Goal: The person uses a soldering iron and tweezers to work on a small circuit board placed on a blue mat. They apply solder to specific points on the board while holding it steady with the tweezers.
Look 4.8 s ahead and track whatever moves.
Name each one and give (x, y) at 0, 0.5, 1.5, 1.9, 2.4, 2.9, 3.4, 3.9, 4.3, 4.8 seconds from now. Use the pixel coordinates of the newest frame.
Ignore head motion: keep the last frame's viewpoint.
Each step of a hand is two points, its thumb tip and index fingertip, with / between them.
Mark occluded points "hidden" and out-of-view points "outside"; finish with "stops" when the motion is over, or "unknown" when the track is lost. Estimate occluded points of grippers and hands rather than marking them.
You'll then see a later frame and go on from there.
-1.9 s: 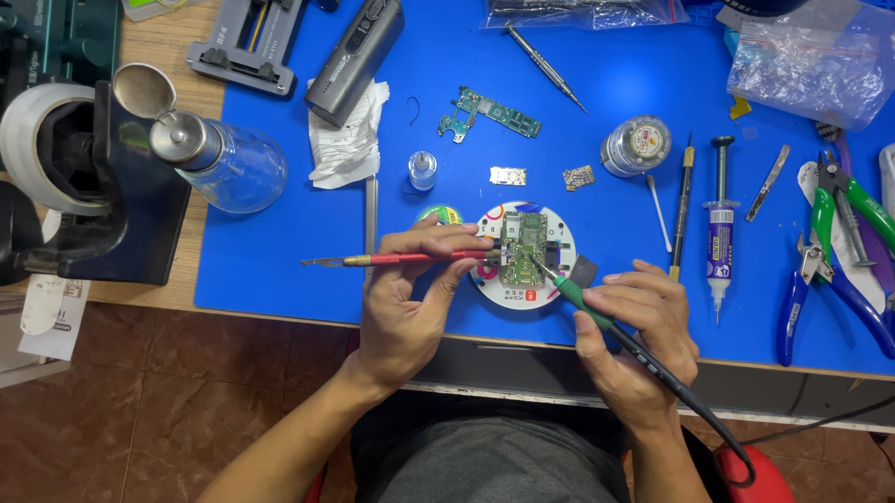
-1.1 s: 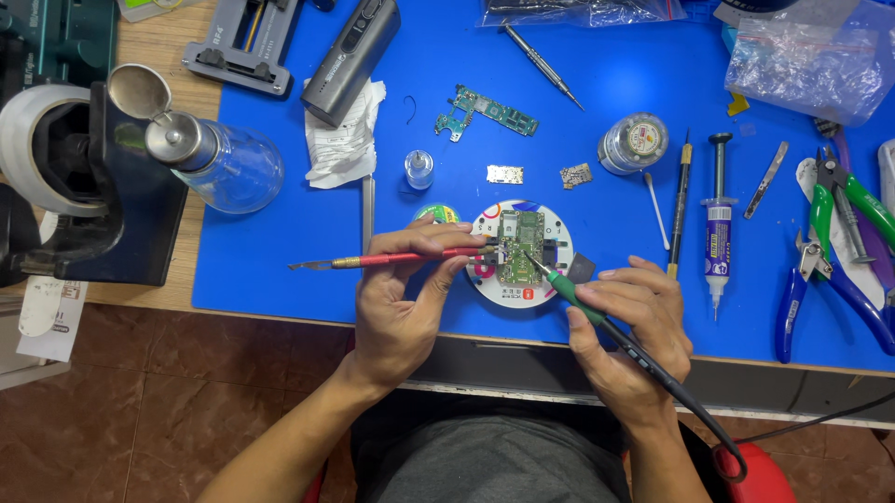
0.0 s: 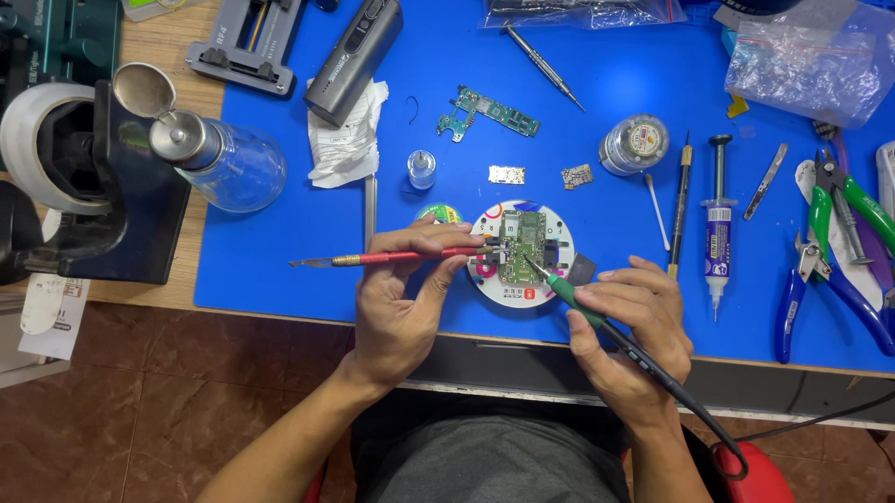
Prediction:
green and black soldering iron: (613, 333) (612, 333) (617, 333) (615, 333) (614, 333) (616, 335) (631, 333) (613, 336) stops
right hand: (572, 317)/(584, 307) (572, 318)/(584, 309) (574, 316)/(588, 305) (573, 316)/(586, 306) (575, 317)/(587, 308) (575, 322)/(587, 312) (601, 326)/(613, 310) (580, 328)/(590, 312) stops

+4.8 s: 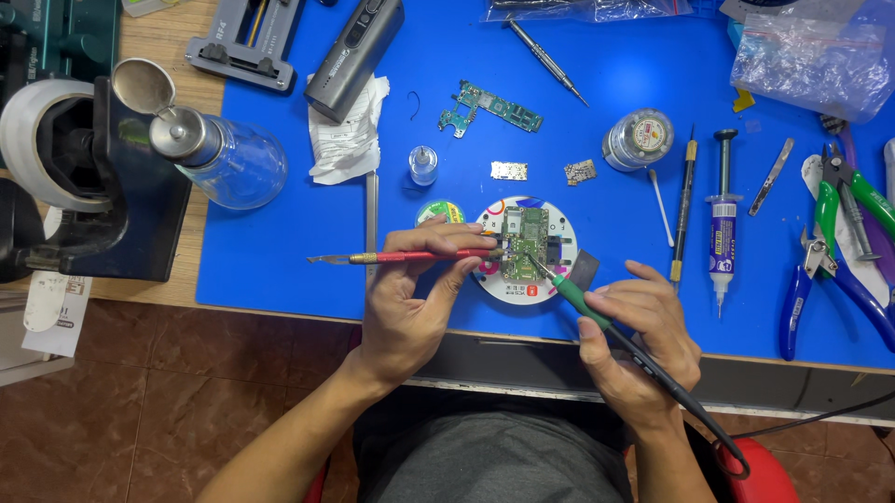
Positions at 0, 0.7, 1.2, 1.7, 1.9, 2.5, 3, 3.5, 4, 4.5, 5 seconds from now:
red-handled craft knife: (407, 256) (400, 257) (389, 257) (389, 257) (389, 259) (403, 257) (407, 254) (398, 256) (404, 262) (410, 270) (398, 266)
left hand: (478, 270)/(458, 255) (474, 268)/(454, 257) (468, 270)/(443, 250) (467, 270)/(445, 252) (467, 270)/(459, 249) (479, 275)/(475, 265) (479, 270)/(475, 262) (472, 269)/(471, 261) (474, 272)/(476, 259) (482, 280)/(479, 266) (469, 275)/(467, 259)

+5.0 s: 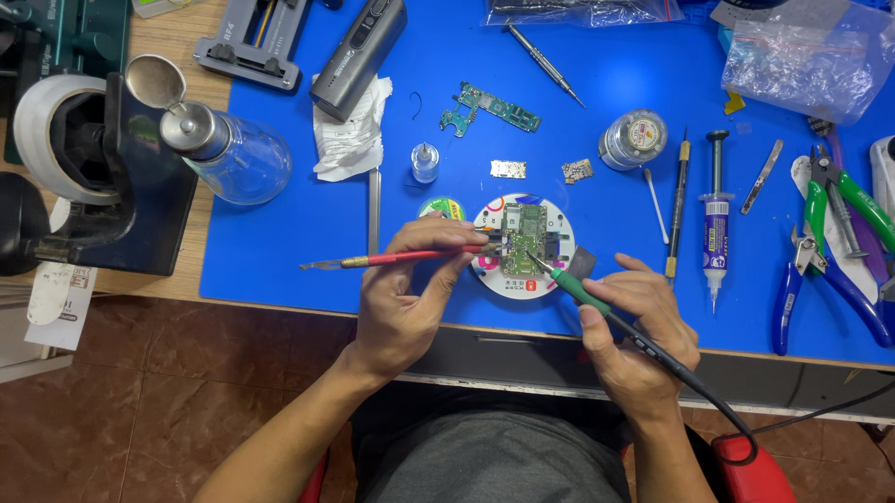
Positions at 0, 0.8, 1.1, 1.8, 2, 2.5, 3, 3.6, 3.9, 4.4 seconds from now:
green and black soldering iron: (620, 326) (618, 326) (618, 325) (608, 340) (600, 341) (600, 334) (598, 333) (616, 331) (630, 314) (623, 315)
left hand: (470, 267)/(468, 250) (465, 262)/(456, 245) (464, 262)/(454, 245) stops
right hand: (586, 311)/(590, 296) (583, 311)/(589, 295) (584, 313)/(589, 297) (577, 330)/(589, 302) (568, 330)/(576, 308) (570, 325)/(578, 303) (567, 323)/(576, 303) (585, 318)/(591, 302) (596, 306)/(606, 289) (585, 306)/(593, 291)

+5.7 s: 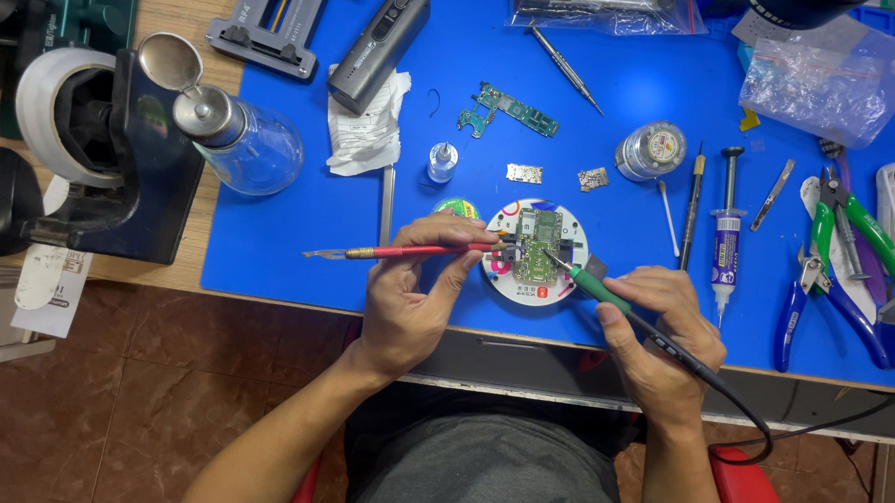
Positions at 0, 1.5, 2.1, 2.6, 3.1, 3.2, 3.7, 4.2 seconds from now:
green and black soldering iron: (640, 323) (635, 321) (653, 338) (661, 339) (771, 329) (815, 321) (823, 280) (797, 349)
flux syringe with purple label: (727, 238) (727, 238) (727, 238) (727, 238) (727, 238) (727, 238) (764, 262) (734, 356)
left hand: (481, 264)/(473, 247) (481, 264)/(474, 247) (483, 267)/(479, 245) (487, 272)/(480, 247) (491, 277)/(483, 261) (494, 277)/(487, 261) (490, 276)/(483, 260) (479, 275)/(468, 261)
right hand: (602, 312)/(613, 295) (598, 312)/(607, 294) (625, 332)/(632, 317) (630, 338)/(641, 312) (751, 307)/(761, 286) (779, 282)/(806, 259) (747, 275)/(801, 238) outside/(799, 384)

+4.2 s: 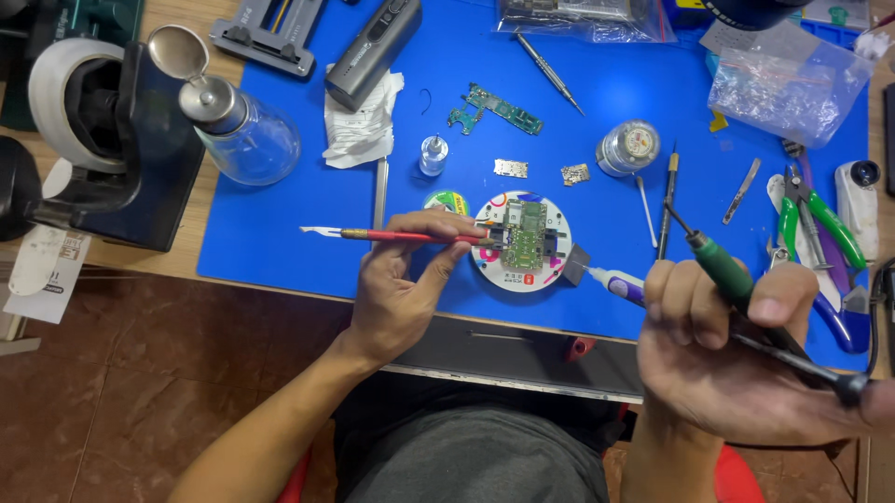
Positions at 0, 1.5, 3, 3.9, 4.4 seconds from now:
green and black soldering iron: (748, 300) (673, 272) (690, 246) (689, 249) (802, 263)
flux syringe with purple label: (699, 320) (654, 302) (658, 287) (658, 290) (743, 308)
right hand: outside/(752, 334) (751, 316)/(664, 302) (798, 295)/(691, 272) (799, 304)/(696, 283) outside/(796, 304)

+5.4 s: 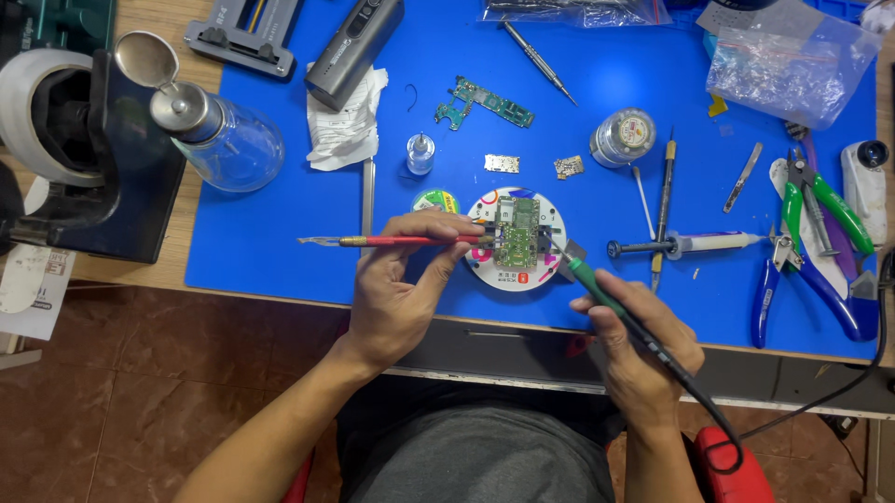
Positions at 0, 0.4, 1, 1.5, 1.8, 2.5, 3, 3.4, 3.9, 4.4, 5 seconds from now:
green and black soldering iron: (626, 320) (614, 325) (605, 322) (603, 323) (601, 322) (602, 325) (600, 324) (599, 325) (599, 325) (608, 323) (610, 324)
right hand: (600, 317)/(604, 282) (580, 315)/(591, 299) (570, 310)/(582, 294) (569, 311)/(580, 295) (567, 310)/(577, 293) (570, 314)/(579, 298) (566, 313)/(576, 296) (567, 312)/(576, 297) (568, 312)/(576, 298) (577, 313)/(586, 298) (576, 312)/(585, 299)

